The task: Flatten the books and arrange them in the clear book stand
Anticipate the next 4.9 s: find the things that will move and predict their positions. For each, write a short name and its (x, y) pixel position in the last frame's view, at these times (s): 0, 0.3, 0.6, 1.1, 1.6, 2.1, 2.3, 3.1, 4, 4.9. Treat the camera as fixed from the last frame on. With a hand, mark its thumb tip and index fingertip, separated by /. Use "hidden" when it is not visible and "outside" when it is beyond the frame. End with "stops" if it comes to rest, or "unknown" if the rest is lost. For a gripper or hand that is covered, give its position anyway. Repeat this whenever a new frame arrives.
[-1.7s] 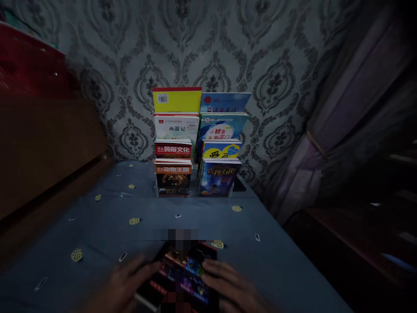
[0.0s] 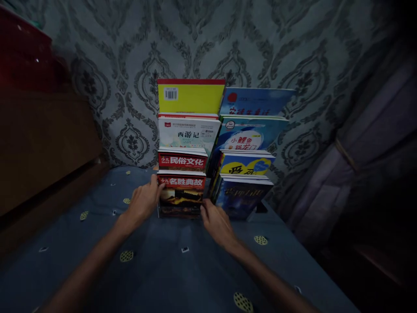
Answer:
left hand: (162, 184)/(157, 184) (164, 184)/(157, 178) (179, 182)/(189, 166) (188, 187)/(202, 173) (170, 187)/(160, 170) (166, 178)/(160, 165) (166, 176)/(161, 164) (159, 154)/(165, 150) (158, 159)/(167, 147) (175, 121)/(177, 111)
right hand: (202, 207)/(198, 208) (203, 210)/(198, 213) (204, 215)/(196, 212) (200, 204)/(198, 189) (195, 206)/(197, 191) (193, 200)/(199, 184) (194, 196)/(200, 181) (195, 172)/(202, 156) (194, 163)/(189, 147) (194, 130)/(191, 110)

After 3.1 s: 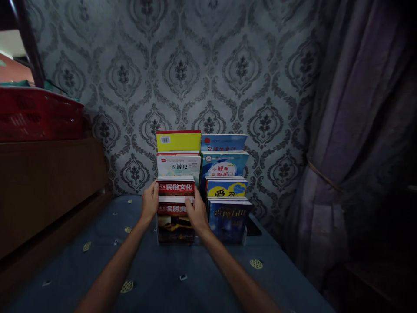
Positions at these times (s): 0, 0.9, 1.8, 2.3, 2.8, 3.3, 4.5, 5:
left hand: (158, 183)/(163, 179) (157, 186)/(164, 177) (169, 158)/(171, 151) (167, 157)/(172, 151) (167, 152)/(160, 145) (167, 150)/(163, 147) (225, 151)/(220, 152) (217, 158)/(215, 153)
right hand: (187, 197)/(193, 183) (185, 189)/(181, 176) (184, 164)/(181, 150) (178, 159)/(178, 152) (178, 159)/(178, 152) (210, 142)/(209, 131) (232, 154)/(227, 152) (238, 153)/(238, 145)

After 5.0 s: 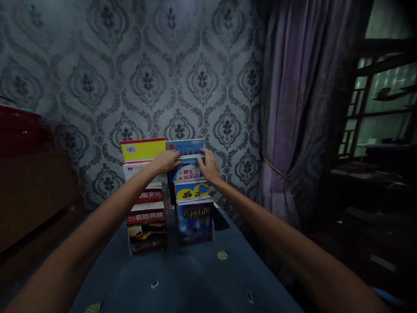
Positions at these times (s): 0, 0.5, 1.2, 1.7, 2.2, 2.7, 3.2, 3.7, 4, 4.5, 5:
left hand: (180, 162)/(179, 158) (187, 161)/(183, 159) (176, 182)/(174, 168) (179, 183)/(173, 170) (180, 181)/(176, 172) (172, 182)/(173, 174) (177, 199)/(175, 186) (177, 197)/(177, 186) (178, 200)/(175, 189) (183, 215)/(175, 203) (183, 215)/(175, 203)
right hand: (198, 157)/(198, 149) (196, 158)/(201, 154) (197, 157)/(204, 152) (172, 162)/(177, 158) (172, 162)/(177, 158) (201, 165)/(200, 155) (207, 180)/(202, 176) (208, 183)/(203, 178) (209, 186)/(206, 181) (207, 205)/(206, 197) (206, 205)/(207, 197)

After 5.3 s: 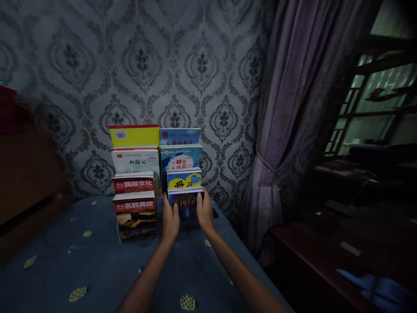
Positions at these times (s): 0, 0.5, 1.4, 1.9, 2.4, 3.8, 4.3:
left hand: (174, 203)/(166, 192) (172, 205)/(167, 191) (116, 199)/(118, 192) (115, 182)/(120, 177) (114, 173)/(119, 175) (123, 151)/(128, 145) (111, 180)/(118, 173)
right hand: (199, 193)/(199, 186) (200, 187)/(202, 180) (148, 199)/(153, 190) (150, 183)/(152, 173) (145, 176)/(142, 169) (149, 157)/(142, 145) (141, 181)/(133, 172)

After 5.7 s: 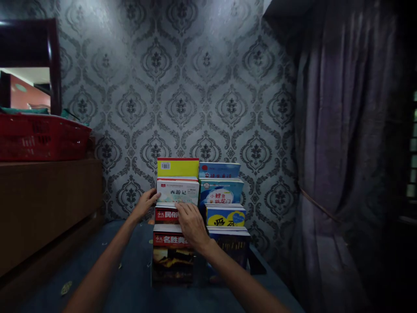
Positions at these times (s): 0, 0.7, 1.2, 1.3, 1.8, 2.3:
left hand: (162, 193)/(161, 197) (162, 172)/(163, 175) (161, 170)/(165, 173) (162, 170)/(167, 174) stops
right hand: (180, 212)/(173, 204) (179, 213)/(173, 204) (178, 213)/(173, 203) (178, 215)/(173, 204) (201, 164)/(198, 157) (201, 167)/(199, 168)

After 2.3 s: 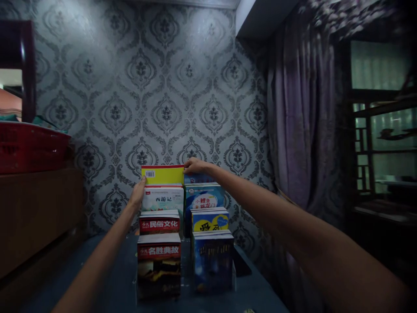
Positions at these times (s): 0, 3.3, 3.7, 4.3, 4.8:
left hand: (146, 177)/(153, 178) (206, 215)/(208, 209) (204, 215)/(207, 208) (202, 254)/(193, 237) (202, 246)/(191, 228)
right hand: (185, 173)/(184, 174) (234, 208)/(219, 207) (230, 214)/(220, 208) unknown

